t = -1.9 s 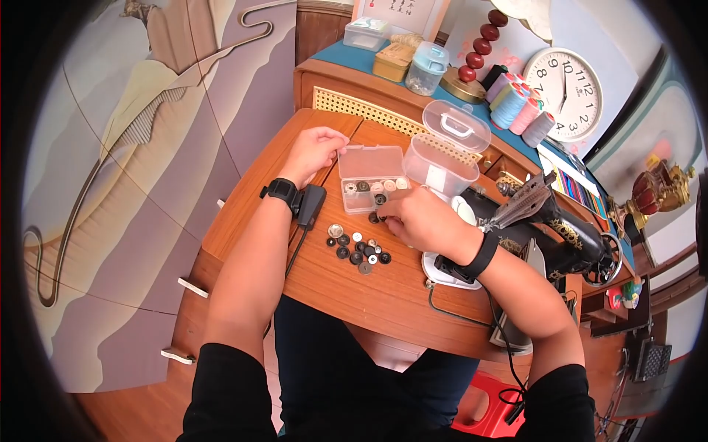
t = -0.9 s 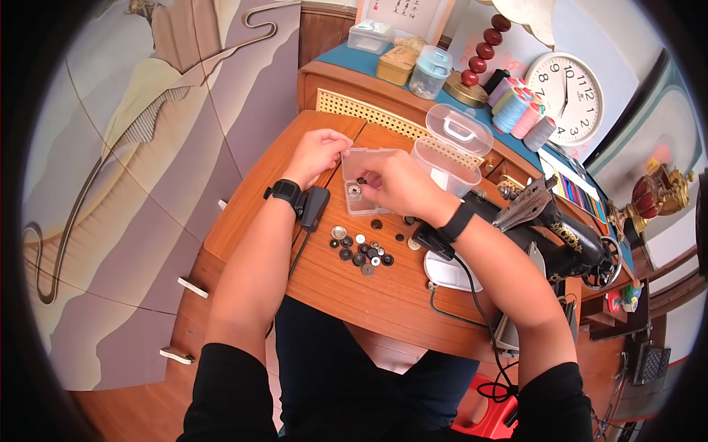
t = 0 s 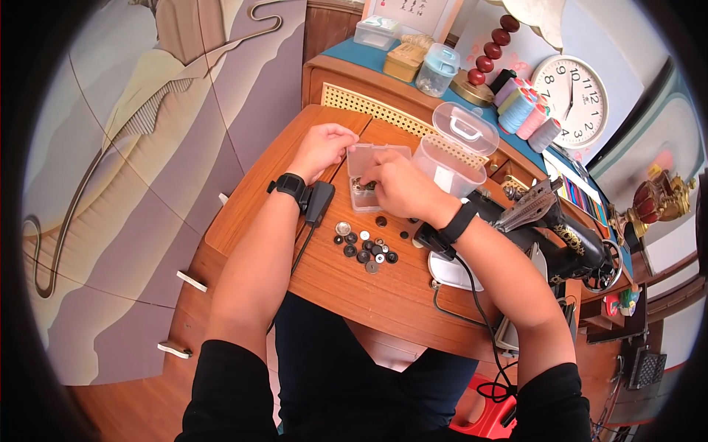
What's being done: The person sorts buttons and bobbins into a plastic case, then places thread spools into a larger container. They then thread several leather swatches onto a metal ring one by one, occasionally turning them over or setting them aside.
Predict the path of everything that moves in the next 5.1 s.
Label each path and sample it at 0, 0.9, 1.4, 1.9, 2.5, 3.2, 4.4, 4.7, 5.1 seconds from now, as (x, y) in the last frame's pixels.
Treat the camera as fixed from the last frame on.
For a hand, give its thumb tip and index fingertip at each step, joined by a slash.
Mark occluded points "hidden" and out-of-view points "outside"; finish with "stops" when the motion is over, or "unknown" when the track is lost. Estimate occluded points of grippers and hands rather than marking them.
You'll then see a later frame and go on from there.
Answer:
brass-rimmed button: (417, 242) (420, 237) (416, 203) (403, 201) (404, 201) hidden hidden hidden hidden
black button: (415, 216) (415, 216) (415, 216) (415, 216) (418, 216) (408, 200) stops
right hand: (383, 184)/(366, 183) (427, 242)/(421, 231) (425, 211)/(421, 206) (418, 204)/(411, 201) (424, 222)/(425, 217) (421, 223)/(419, 218) (432, 210)/(424, 210) (433, 211)/(428, 208) (424, 219)/(420, 219)

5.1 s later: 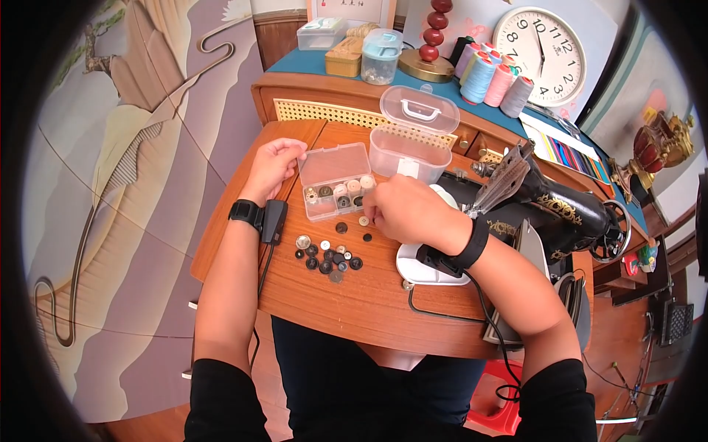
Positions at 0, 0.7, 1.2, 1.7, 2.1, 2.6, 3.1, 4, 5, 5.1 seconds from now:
small cream button: (364, 221) (364, 221) (364, 221) (364, 221) (364, 221) hidden hidden (365, 224) (358, 192) (358, 198)
right hand: (382, 218)/(378, 219) (380, 222)/(376, 222) (379, 201)/(374, 198) (371, 196)/(363, 196) (373, 205)/(366, 202) (373, 229)/(368, 229) (377, 229)/(372, 227) (373, 227)/(368, 224) (372, 192)/(363, 189) (370, 194)/(361, 192)

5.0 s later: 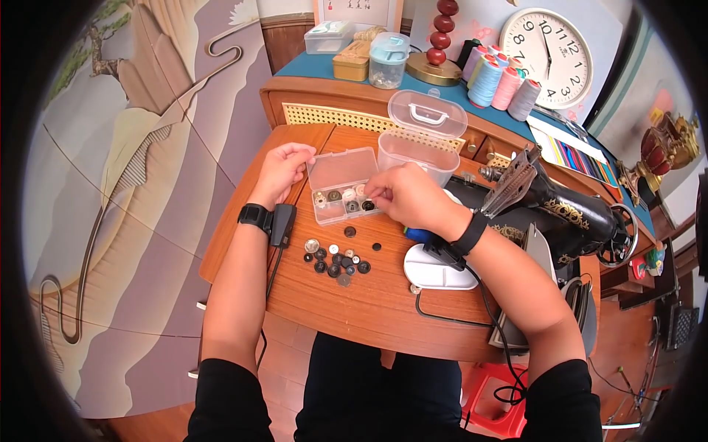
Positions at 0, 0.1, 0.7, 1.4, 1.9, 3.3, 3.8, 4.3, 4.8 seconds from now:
dark brown button: (350, 231) (350, 231) (348, 234) (372, 193) (381, 198) hidden hidden hidden (382, 205)
small black button: (376, 246) (376, 246) (376, 246) (376, 246) (376, 246) (371, 202) (367, 203) (365, 203) hidden
right hand: (380, 196)/(371, 193) (379, 199)/(369, 196) (365, 240)/(358, 239) (380, 197)/(374, 195) (391, 196)/(385, 191) (381, 204)/(375, 204) (377, 201)/(370, 201) (377, 198)/(367, 199) (409, 219)/(407, 216)

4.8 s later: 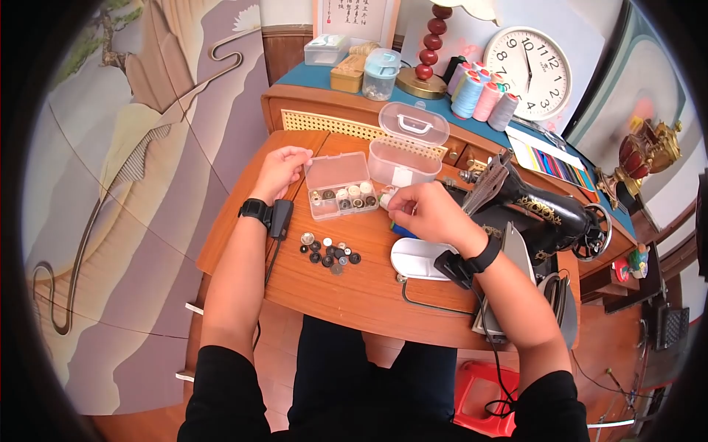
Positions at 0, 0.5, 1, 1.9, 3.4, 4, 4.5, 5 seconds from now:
clear plastic compartment case: (341, 186) (347, 191) (361, 196) (359, 196) (360, 194) (360, 195) (362, 189) (364, 190)
large silver button: (308, 239) (308, 239) (308, 239) (321, 206) hidden hidden hidden hidden
large black button: (354, 257) (354, 257) (354, 257) (354, 257) (354, 257) (360, 252) (371, 209) (375, 211)
left hand: (308, 154)/(310, 154) (313, 157)/(313, 154) (318, 220)/(325, 213) (321, 220)/(320, 213) (345, 241)/(354, 234) (363, 254)/(365, 249) (369, 206)/(371, 203) (367, 214)/(371, 210)
right hand: (396, 213)/(395, 211) (391, 227)/(381, 214) (400, 224)/(390, 213) (401, 216)/(391, 203) (399, 220)/(394, 212) stops

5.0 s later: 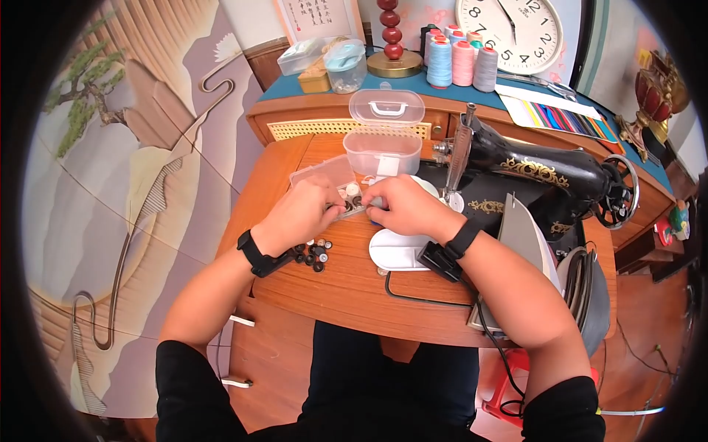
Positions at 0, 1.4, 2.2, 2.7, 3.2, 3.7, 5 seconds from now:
black button with silver center: hidden (292, 228) (305, 207) stops
small white-faced button: hidden (322, 257) (322, 257) (322, 257) (322, 257) (328, 251) (331, 241)
left hand: (337, 209)/(340, 204) (288, 233)/(291, 226) (290, 201)/(301, 197) (307, 244)/(318, 234) (312, 256)/(322, 246) (315, 254)/(328, 246) (307, 219)/(306, 217)

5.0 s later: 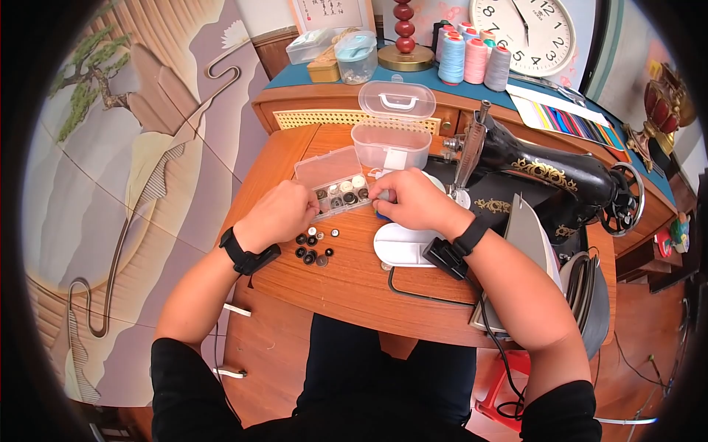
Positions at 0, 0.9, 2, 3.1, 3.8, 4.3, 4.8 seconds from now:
small white-faced button: (335, 233) (335, 232) (332, 219) (325, 208) stops
small metal button: (320, 235) (320, 235) (320, 235) (320, 235) (322, 235) (323, 207) (319, 211)
left hand: (311, 210)/(310, 208) (330, 234)/(330, 229) (330, 223)/(323, 217) (310, 214)/(317, 210) (320, 239)/(325, 230) (317, 213)/(321, 203) (303, 233)/(314, 225)

